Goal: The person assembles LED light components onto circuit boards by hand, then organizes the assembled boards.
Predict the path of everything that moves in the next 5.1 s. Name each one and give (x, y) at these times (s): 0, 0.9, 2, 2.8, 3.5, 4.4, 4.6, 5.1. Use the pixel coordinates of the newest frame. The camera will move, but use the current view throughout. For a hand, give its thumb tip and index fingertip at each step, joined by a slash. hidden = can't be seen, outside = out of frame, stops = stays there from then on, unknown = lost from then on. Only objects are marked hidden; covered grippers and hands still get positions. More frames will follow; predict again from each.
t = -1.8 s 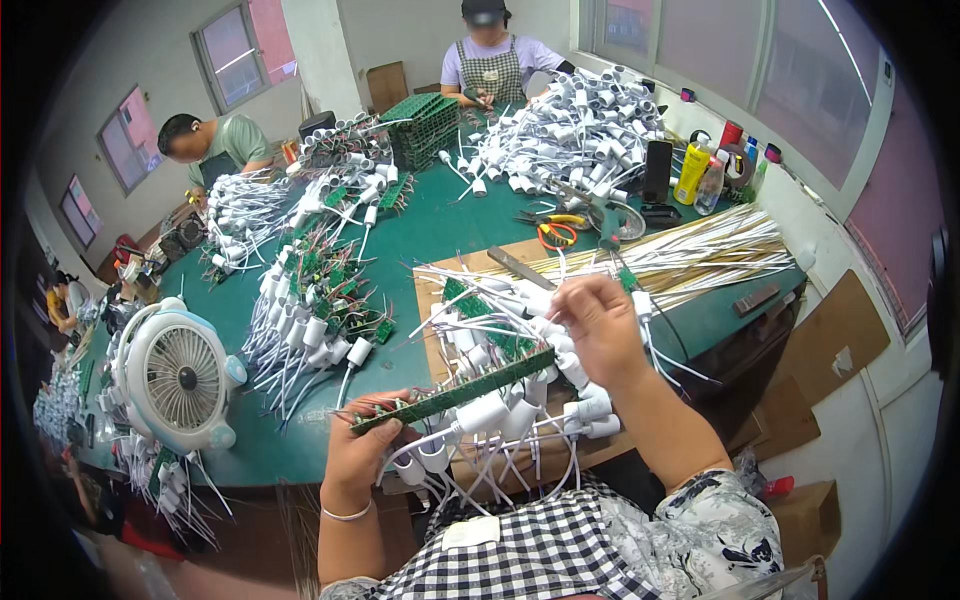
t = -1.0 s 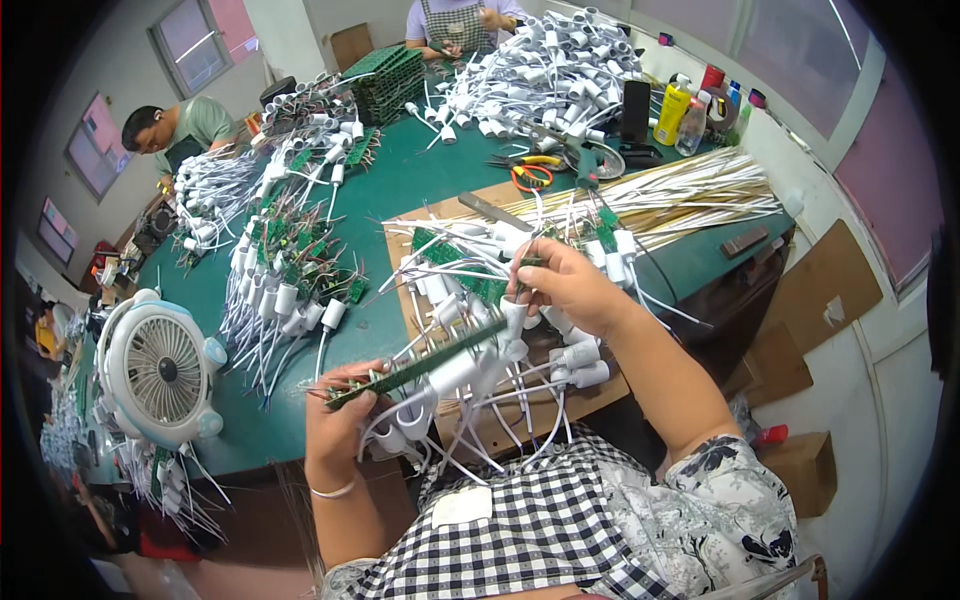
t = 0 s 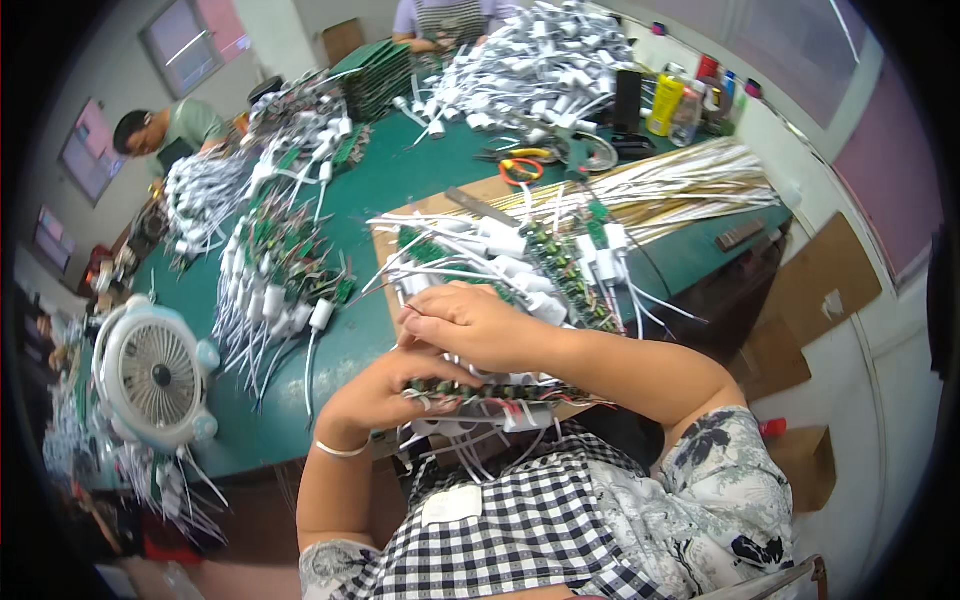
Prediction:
green circuit board strip with white sockets: (492, 391) (473, 355) (443, 336) (443, 328) (423, 340) (343, 347) (341, 336) (332, 347)
left hand: (456, 411)/(472, 383) (419, 365)/(437, 339) (418, 342)/(404, 326) (429, 324)/(426, 310) (378, 350)/(385, 325) (314, 361)/(325, 325) (319, 349)/(327, 318) (306, 361)/(309, 334)
right hand: (415, 325)/(408, 331) (592, 198)/(575, 209) (438, 318)/(443, 307) (401, 320)/(365, 291) (500, 286)/(486, 243) (407, 292)/(402, 240) (358, 315)/(362, 309) (340, 337)/(339, 316)

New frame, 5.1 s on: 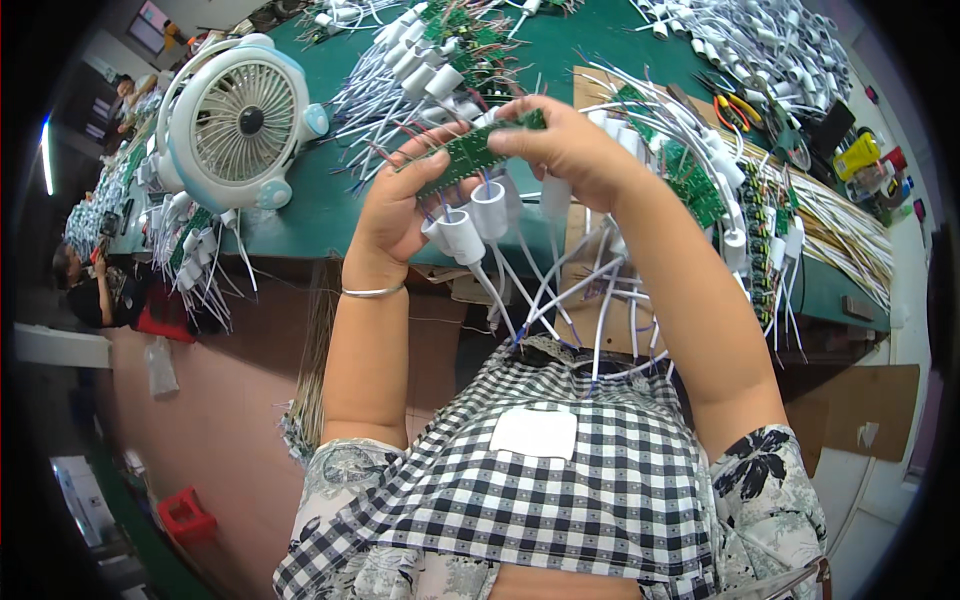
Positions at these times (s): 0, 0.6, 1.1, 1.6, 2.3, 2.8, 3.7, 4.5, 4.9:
green circuit board strip with white sockets: (474, 151) (482, 164) (477, 163) (501, 166) (518, 171) (515, 199) (519, 223) (436, 32) (451, 25)
left hand: (438, 149)/(453, 126) (471, 154)/(481, 138) (473, 149)/(487, 138) (498, 158)/(505, 149) (505, 144)/(527, 126) (494, 149)/(523, 141) (520, 169)/(511, 138) (431, 9)/(428, 29) (435, 21)/(427, 16)
right hand: (495, 143)/(496, 128) (488, 157)/(491, 146) (536, 130)/(529, 116) (502, 174)/(504, 149) (527, 159)/(525, 134) (506, 199)/(502, 184) (491, 206)/(492, 189) (432, 1)/(444, 20) outside

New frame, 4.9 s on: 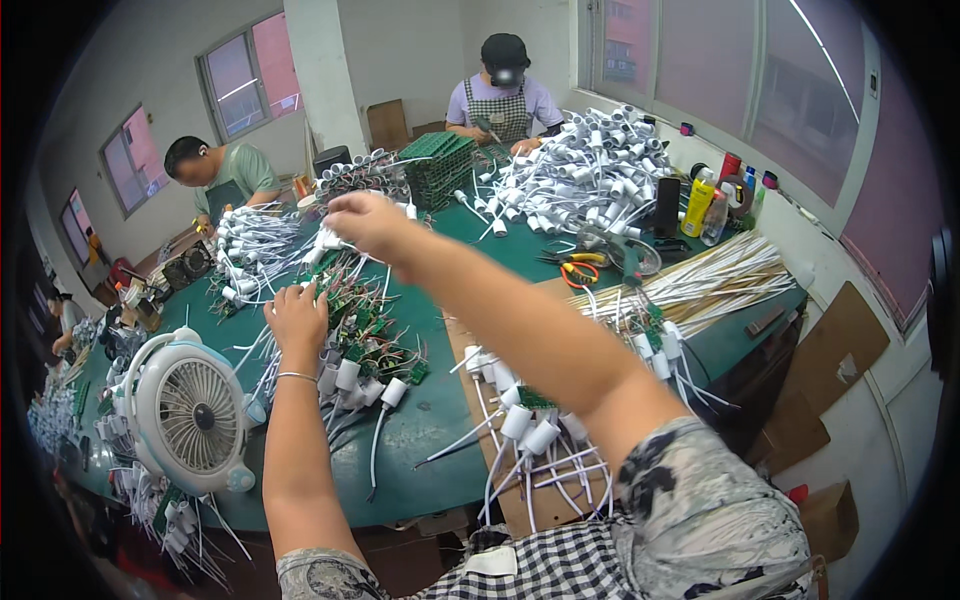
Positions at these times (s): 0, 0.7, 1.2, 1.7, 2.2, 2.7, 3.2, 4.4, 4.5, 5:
sliding window pane: (810, 97) (810, 97) (810, 97) (815, 168) (824, 200) (855, 238) hidden (833, 202) stops
left hand: (320, 297)/(313, 291) (472, 390)/(443, 346) (701, 445)/(725, 433) (635, 452)/(654, 418) (648, 434)/(672, 396) (657, 449)/(684, 414) (659, 448)/(679, 414) (620, 504)/(637, 483) (599, 500)/(615, 483) (541, 519)/(550, 506)
right hand: (324, 223)/(325, 214) (641, 361)/(642, 334) (830, 283)/(830, 281) (828, 233)/(832, 215) (845, 256)/(846, 236) (875, 303)/(880, 279) unknown

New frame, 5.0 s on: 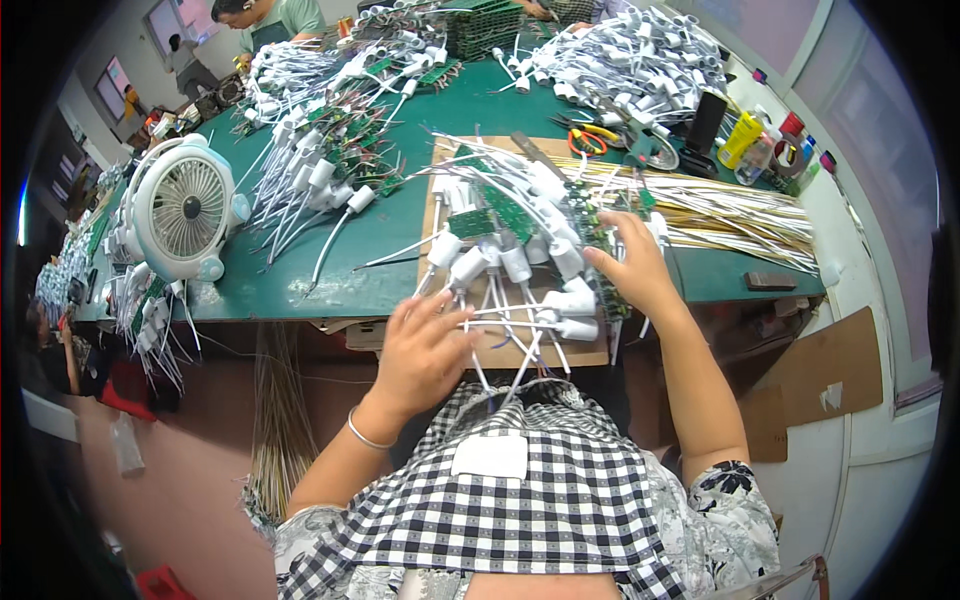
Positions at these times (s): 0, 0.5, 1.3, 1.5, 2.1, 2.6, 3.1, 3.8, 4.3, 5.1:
short green circuit board piece with white sockets: (471, 223) (484, 240) (368, 256) (357, 265) (343, 153) hidden hidden hidden hidden hidden
green circuit board strip with white sockets: (510, 213) (510, 213) (510, 213) (510, 213) (510, 213) (510, 213) (510, 213) (506, 200) (353, 255) (338, 289)
bunch of white cables with sockets: (543, 195) (543, 195) (543, 195) (543, 195) (543, 195) (543, 195) (561, 180) (545, 161) (510, 207) (508, 188)
left hand: (462, 348)/(474, 335) (458, 242)/(456, 231) (346, 255)/(366, 237) (324, 249)/(357, 233) (347, 130)/(334, 107) (378, 171)/(377, 165) (456, 217)/(438, 189) (466, 170)/(455, 164) (342, 277)/(332, 247) (411, 295)/(342, 240)
right hand: (586, 250)/(603, 220) (486, 242)/(494, 225) (361, 264)/(366, 247) (338, 278)/(342, 278) (329, 132)/(350, 127) (564, 180)/(575, 146) (543, 148)/(547, 150) (529, 157)/(535, 158) (485, 172)/(507, 109) (362, 294)/(371, 284)

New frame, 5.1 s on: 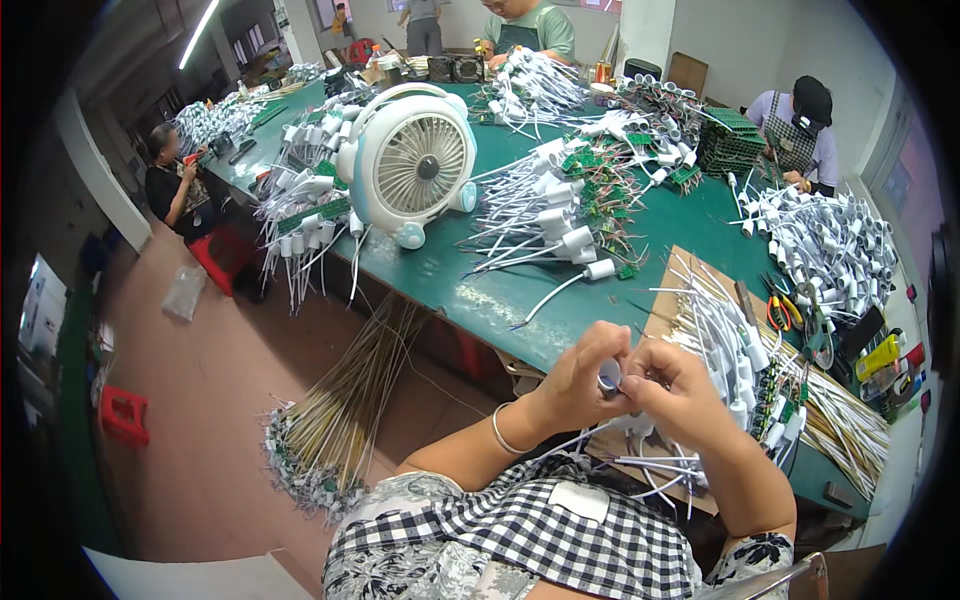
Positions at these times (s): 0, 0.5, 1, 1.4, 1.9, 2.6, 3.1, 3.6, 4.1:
green circuit board strip with white sockets: (627, 384) (642, 405) (654, 410) (661, 409) (674, 399) (684, 430) (675, 420) (676, 368) (670, 370)
left hand: (637, 397)/(629, 330) (652, 423)/(642, 377) (652, 434)/(657, 400) (646, 424)/(665, 382) (641, 418)/(670, 377) (614, 454)/(622, 447) (608, 424)/(620, 411) (614, 367)/(621, 330) (604, 364)/(595, 337)
right hand: (627, 390)/(632, 382) (653, 402)/(649, 400) (653, 417)/(658, 411) (677, 407)/(662, 406) (675, 429)/(682, 398) (708, 447)/(702, 431) (658, 428)/(654, 413) (705, 355)/(701, 322) (633, 348)/(626, 339)

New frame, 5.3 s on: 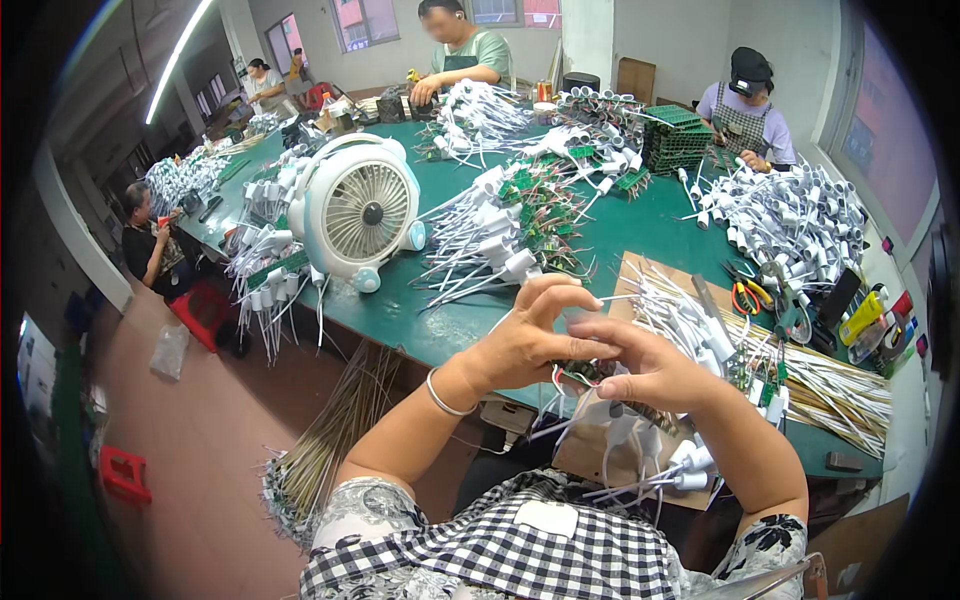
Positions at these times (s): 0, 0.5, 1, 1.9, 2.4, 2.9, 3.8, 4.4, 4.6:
green circuit board strip with white sockets: (612, 390) (611, 399) (621, 422) (598, 403) (597, 434) (599, 417) (595, 395) (599, 419) (594, 424)
left hand: (574, 366)/(605, 355) (578, 389)/(616, 357) (575, 416)/(588, 410) (568, 404)/(580, 384) (566, 429)/(582, 426) (564, 420)/(571, 397) (553, 387)/(559, 372) (551, 417)/(554, 401) (559, 424)/(564, 406)
right hand: (597, 396)/(573, 330) (609, 398)/(605, 385) (653, 452)/(656, 396) (627, 431)/(593, 369) (592, 436)/(591, 420) (632, 461)/(638, 374) (652, 386)/(659, 353) (678, 435)/(670, 366) (616, 472)/(613, 417)

